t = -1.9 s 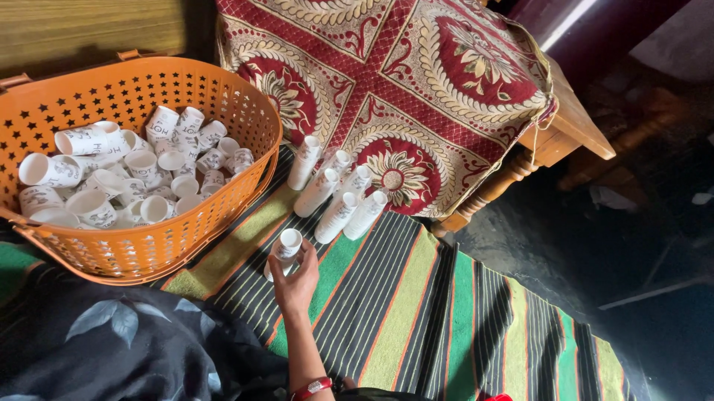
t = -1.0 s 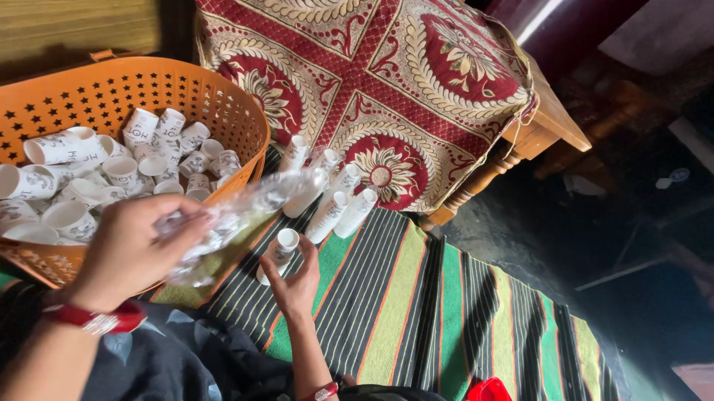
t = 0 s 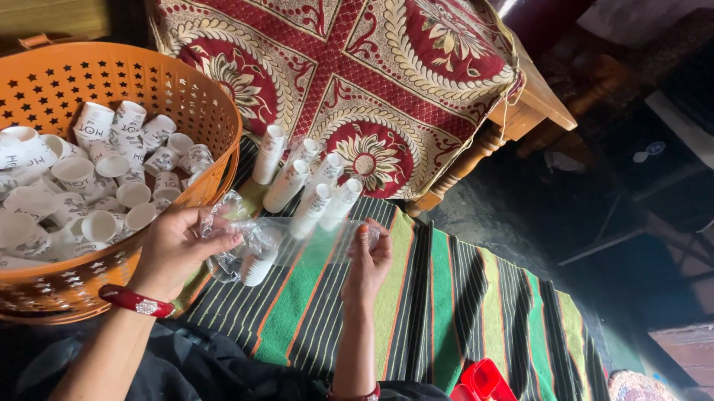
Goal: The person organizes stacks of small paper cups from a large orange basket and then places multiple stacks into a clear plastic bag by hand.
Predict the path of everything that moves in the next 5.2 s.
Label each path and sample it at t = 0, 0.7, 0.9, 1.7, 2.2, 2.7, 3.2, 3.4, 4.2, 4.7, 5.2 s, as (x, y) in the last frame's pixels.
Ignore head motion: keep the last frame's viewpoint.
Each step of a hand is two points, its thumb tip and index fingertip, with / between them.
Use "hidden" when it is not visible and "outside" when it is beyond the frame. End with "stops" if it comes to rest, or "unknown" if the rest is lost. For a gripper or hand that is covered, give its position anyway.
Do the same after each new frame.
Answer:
clear plastic bag: (284, 242) (308, 250) (322, 263) (345, 257) (287, 318) (301, 304) (296, 306) (296, 307) (299, 288) (292, 260) (296, 252)
left hand: (233, 243)/(229, 221) (211, 213)/(220, 216) (218, 216)/(229, 218) (261, 253)/(253, 247) (253, 248)/(248, 246) (238, 238)/(244, 237) (241, 243)/(244, 243) (243, 248)/(245, 247) (242, 251)/(241, 257) (242, 259)/(238, 263) (280, 275)/(259, 217)
right hand: (362, 229)/(362, 225) (393, 244)/(399, 255) (457, 267)/(438, 268) (318, 235)/(288, 228) (290, 242)/(290, 223) (287, 246)/(287, 229) (279, 251)/(280, 238) (279, 249)/(277, 239) (269, 259)/(273, 245) (281, 257)/(277, 252) (278, 263)/(281, 251)

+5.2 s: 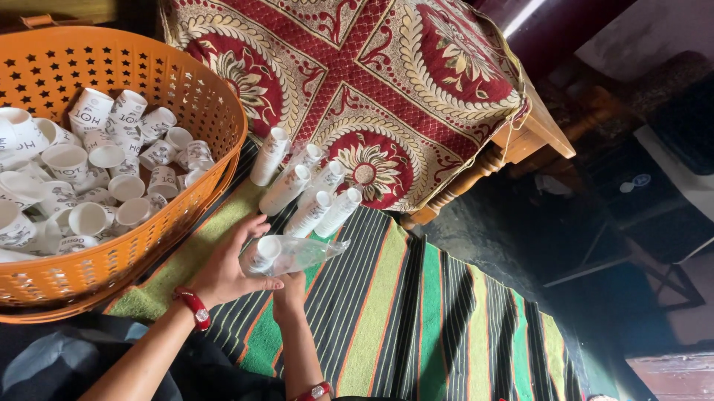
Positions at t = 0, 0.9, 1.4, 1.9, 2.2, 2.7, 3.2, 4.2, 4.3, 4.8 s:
stack of white paper cups: (262, 255) (260, 257) (264, 251) (265, 251) (264, 253) (257, 241) (271, 260) (262, 262) (262, 262) (258, 265)
clear plastic bag: (292, 254) (276, 248) (271, 241) (267, 247) (265, 250) (254, 238) (270, 261) (265, 261) stops
left hand: (277, 277)/(260, 216) (255, 278)/(254, 251) (250, 284)/(250, 256) (267, 272)/(266, 224) (266, 268)/(258, 240) (265, 272)/(249, 244) (254, 263)/(243, 253) (257, 243)/(261, 220) (256, 240)/(258, 217) (254, 236)/(252, 217)
right hand: (272, 264)/(275, 251) (259, 279)/(277, 245) (241, 265)/(267, 243) (245, 273)/(261, 255) (241, 287)/(256, 270) (244, 291)/(264, 267) (265, 281)/(293, 252) (285, 256)/(292, 243) (289, 253)/(295, 241) (271, 282)/(294, 228)

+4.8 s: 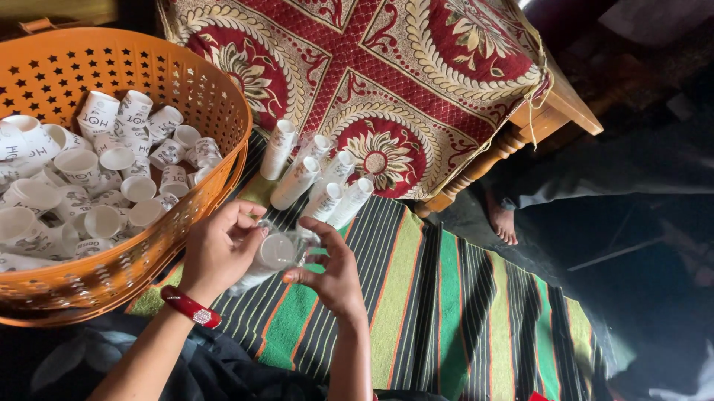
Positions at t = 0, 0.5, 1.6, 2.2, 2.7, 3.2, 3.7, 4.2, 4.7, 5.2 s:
stack of white paper cups: (263, 261) (267, 268) (267, 270) (270, 267) (275, 267) (277, 263) (276, 262) (279, 261) (272, 238) (291, 237)
clear plastic bag: (271, 256) (274, 261) (269, 265) (269, 263) (275, 267) (277, 263) (276, 262) (279, 261) (272, 238) (291, 237)
left hand: (263, 231)/(261, 212) (269, 238)/(269, 225) (266, 246)/(261, 231) (268, 256)/(265, 247) (263, 274)/(280, 251) (261, 279)/(279, 256) (260, 271)/(257, 255) (267, 252)/(277, 232) (266, 230)/(239, 210) (250, 224)/(262, 226)
right hand: (281, 277)/(302, 221) (285, 257)/(288, 243) (290, 253)/(297, 241) (270, 284)/(275, 257) (272, 290)/(282, 260) (277, 298)/(278, 268) (274, 292)/(281, 264) (279, 289)/(284, 237) (273, 265)/(303, 215) (278, 252)/(293, 230)

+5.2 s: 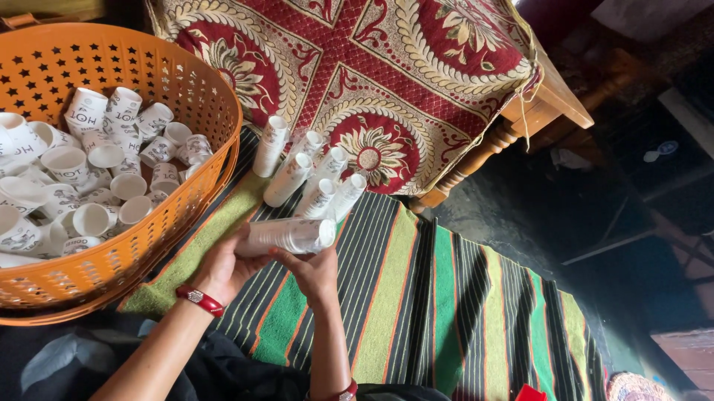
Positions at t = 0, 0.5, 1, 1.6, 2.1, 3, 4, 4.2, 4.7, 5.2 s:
stack of white paper cups: (286, 236) (340, 232) (330, 234) stops
clear plastic bag: (286, 236) (342, 232) (332, 231) stops
small printed paper cup: hidden hidden (197, 143) (197, 143) (201, 148) (187, 98) (248, 263) (251, 264) (248, 260) (246, 259)
left hand: (244, 224)/(257, 225) (268, 244)/(270, 249) (292, 267)/(287, 258) (223, 106)/(212, 106) (195, 147)/(210, 140) (196, 115)/(189, 85) (237, 276)/(238, 253) (241, 250)/(234, 240) (143, 138)/(124, 133) (168, 174)/(155, 160)
right hand: (272, 252)/(288, 230) (313, 235)/(342, 224) (312, 244)/(334, 236) (327, 245)/(375, 228) (325, 240)/(360, 228) (329, 233)/(358, 221) (256, 259)/(261, 252) (261, 254)/(267, 248) (262, 249)/(265, 246) (260, 248)/(262, 244)

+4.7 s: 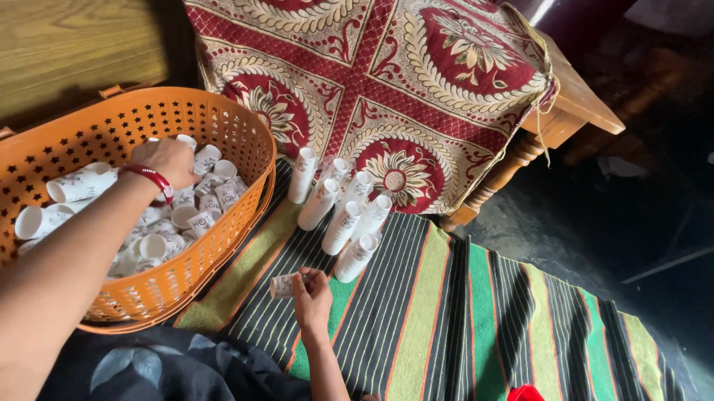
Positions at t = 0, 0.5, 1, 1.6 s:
left hand: (199, 180)/(184, 177) (218, 210)/(209, 199) (212, 186)/(212, 179) (252, 232)/(233, 199)

